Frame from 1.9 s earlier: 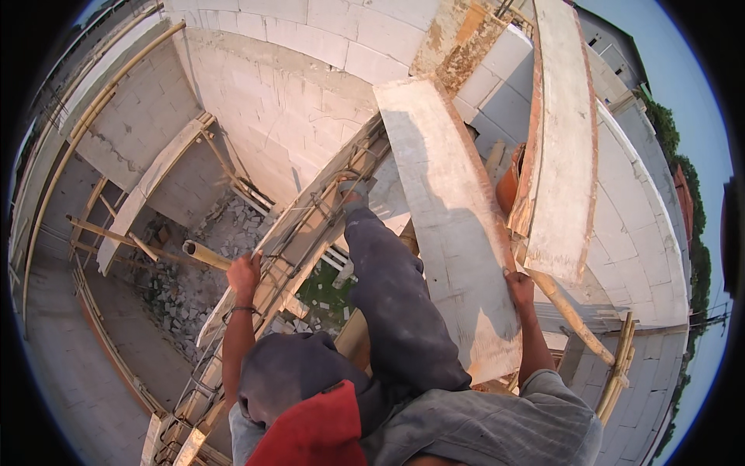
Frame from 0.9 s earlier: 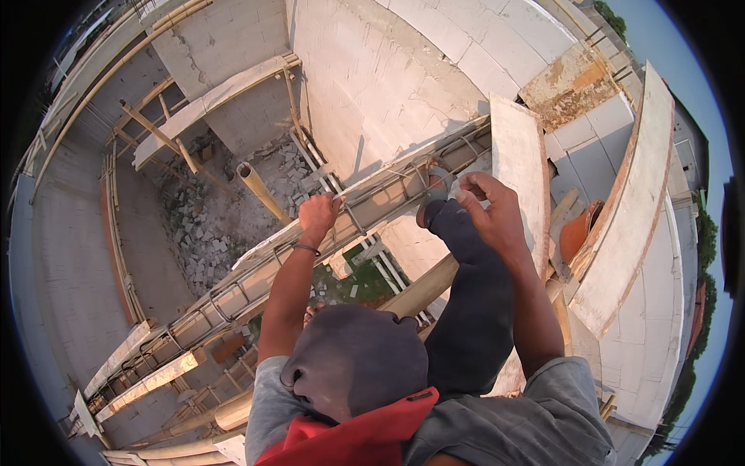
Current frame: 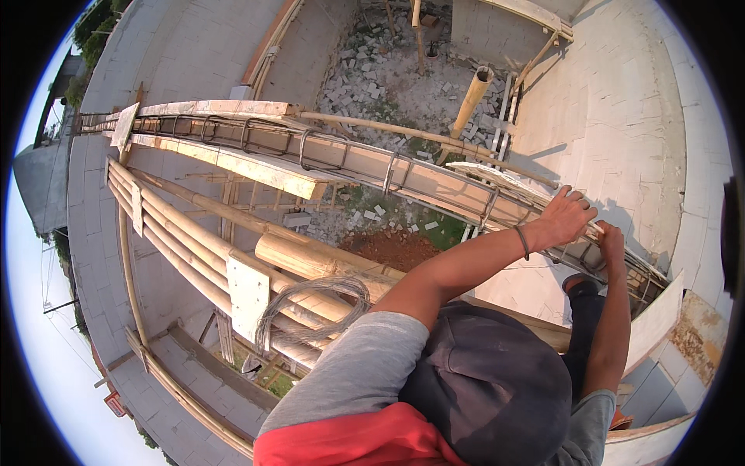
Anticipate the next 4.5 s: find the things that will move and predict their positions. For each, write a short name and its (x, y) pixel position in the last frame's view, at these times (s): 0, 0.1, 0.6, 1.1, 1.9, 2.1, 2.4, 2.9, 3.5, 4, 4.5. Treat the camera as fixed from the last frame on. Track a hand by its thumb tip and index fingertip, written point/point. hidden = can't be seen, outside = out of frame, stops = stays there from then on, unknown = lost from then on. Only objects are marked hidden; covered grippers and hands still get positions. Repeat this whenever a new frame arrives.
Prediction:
long orange-brown plywood plank: (559, 203) (558, 200) (574, 209) (566, 212) (571, 216) (567, 213) (566, 209) (574, 219) (585, 225) (582, 223) (585, 231)
thin piece of tie wire: hidden hidden hidden hidden outside (591, 140) (599, 194) (584, 213) (600, 209) (594, 215) (594, 230)
left hand: (583, 228)/(585, 217) (571, 235)/(575, 220) (384, 259)/(380, 247) (439, 280)/(436, 278) outside (595, 143)/(590, 159) (598, 203)/(590, 208) (579, 226)/(568, 223) (584, 232)/(574, 225) (589, 226)/(579, 222) (588, 238)/(580, 234)
right hand: (599, 233)/(596, 227) (599, 232)/(597, 225) (598, 229)/(596, 222) (590, 227)/(589, 221) (585, 230)/(584, 220) (585, 227)/(584, 221) (585, 227)/(584, 223) (585, 229)/(585, 222) (588, 230)/(591, 223) (591, 231)/(589, 224) (593, 242)/(597, 232)

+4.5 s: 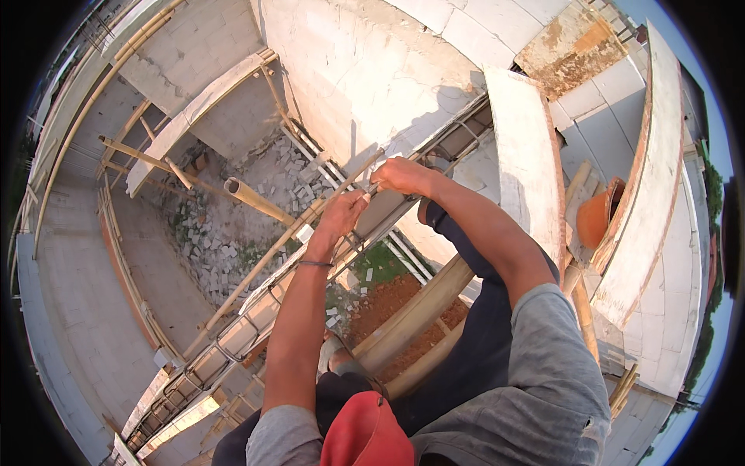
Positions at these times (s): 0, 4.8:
long orange-brown plywood plank: (363, 198) (380, 181)
thin piece of tie wire: (368, 186) (374, 117)
right hand: (381, 190)/(375, 180) (393, 120)/(393, 123)

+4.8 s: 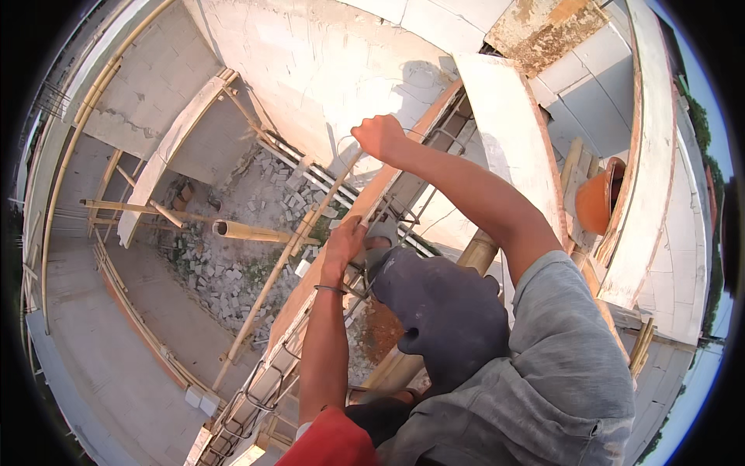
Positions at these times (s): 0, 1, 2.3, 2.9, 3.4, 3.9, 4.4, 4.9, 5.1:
long orange-brown plywood plank: (367, 204) (369, 201) (359, 195) (369, 186) (371, 188) (367, 190) (366, 192) stops
thin piece of tie wire: (347, 140) (369, 140) (372, 138) (384, 142) (387, 143) (379, 143) stops
left hand: (365, 225)/(360, 219) (360, 226)/(355, 223) (351, 210)/(342, 206) (367, 207)/(359, 207) (374, 210)/(366, 206) (364, 212)/(357, 209) (355, 219)/(347, 213) (360, 215)/(351, 210) (366, 209)/(353, 206)
right hand: (367, 138)/(368, 141) (388, 150)/(388, 145) (404, 136)/(407, 136) (415, 138)/(417, 140) (423, 142)/(424, 142) (412, 145)/(413, 147) (403, 150)/(407, 152) (411, 143)/(412, 145) (410, 142)/(413, 144)

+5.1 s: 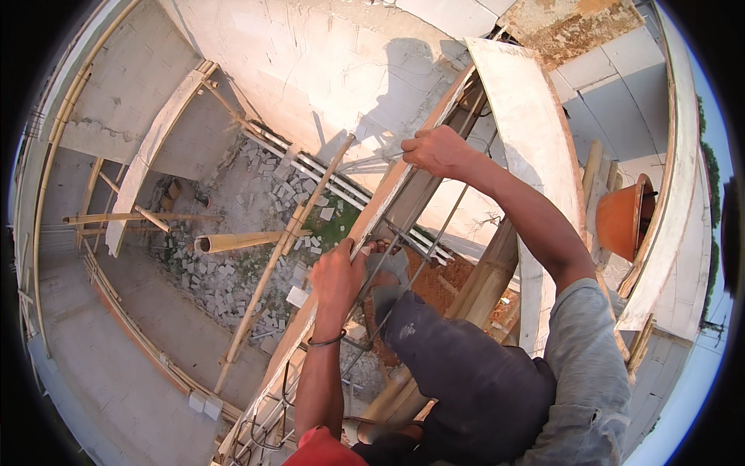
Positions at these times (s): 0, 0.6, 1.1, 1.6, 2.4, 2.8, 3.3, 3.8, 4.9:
long orange-brown plywood plank: (361, 227) (367, 210) (373, 207) (356, 228) (376, 214) stops
thin piece of tie wire: (375, 158) (365, 149) (356, 141) (357, 173) (422, 162) (408, 124) (366, 176) (431, 198) (408, 104)
left hand: (366, 247)/(349, 240) (366, 223)/(357, 209) (376, 231)/(369, 217) (380, 235)/(365, 200) (371, 238)/(363, 196) (372, 241)/(359, 190) (375, 240)/(359, 191) (372, 239)/(374, 206) (373, 239)/(348, 194)
right hand: (417, 158)/(420, 159) (414, 147)/(417, 145) (412, 154)/(402, 142) (401, 182)/(390, 182) (481, 155)/(478, 151) (450, 153)/(447, 142) (389, 197)/(386, 190) (471, 186)/(471, 173) (452, 154)/(450, 149)

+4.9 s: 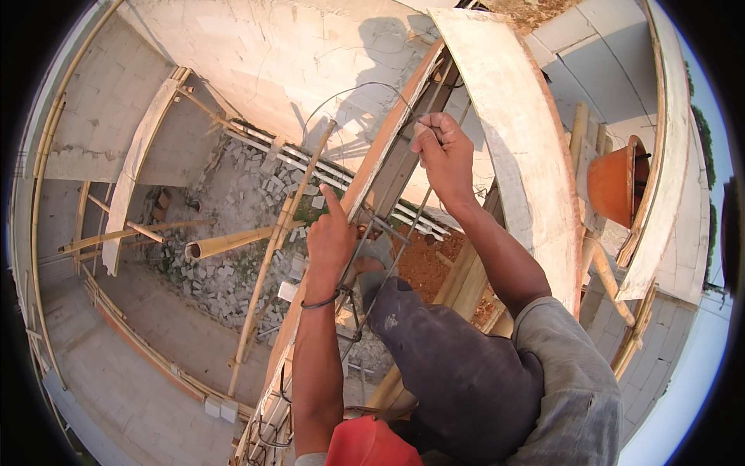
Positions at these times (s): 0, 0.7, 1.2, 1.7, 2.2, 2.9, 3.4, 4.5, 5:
long orange-brown plywood plank: (352, 200) (354, 197) (351, 199) (353, 196) (351, 198) (351, 203) (325, 253) (337, 223) (335, 227)
thin piece of tie wire: (367, 84) (336, 169) (343, 121) (390, 171) (354, 177) (387, 206) (406, 179) (400, 179) (394, 189)
left hand: (352, 226)/(320, 183) (350, 228)/(346, 177) (350, 228)/(355, 178) (342, 225)/(336, 171) (349, 226)/(352, 174) (347, 225)/(348, 177) (355, 219)/(361, 183) stops
right hand: (419, 129)/(418, 125) (324, 149)/(322, 150) (364, 137)/(362, 127) (432, 196)/(433, 185) (371, 196)/(364, 182) (424, 220)/(420, 217) (439, 197)/(441, 196) (417, 190)/(420, 202) (417, 220)/(419, 200)

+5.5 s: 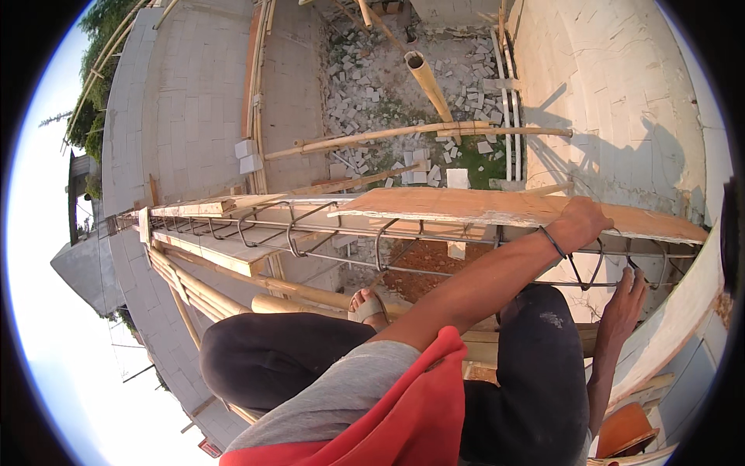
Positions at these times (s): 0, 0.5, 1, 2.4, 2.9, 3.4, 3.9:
long orange-brown plywood plank: (536, 210) (533, 210) (542, 212) (583, 212) (579, 211) (569, 210) (577, 213)
thin piece of tie wire: hidden hidden hidden (600, 264) (577, 248) (568, 219) (577, 219)
left hand: (594, 228)/(606, 225) (594, 228)/(605, 226) (588, 227)/(604, 222) (569, 219)/(604, 209) (567, 225)/(605, 217) (566, 231)/(601, 222) (571, 226)/(602, 221)
right hand: (625, 287)/(629, 272) (577, 283)/(589, 263) (578, 278)/(585, 277) (617, 291)/(613, 288) (589, 276)/(585, 274) (571, 240)/(563, 234) (550, 280)/(556, 280)

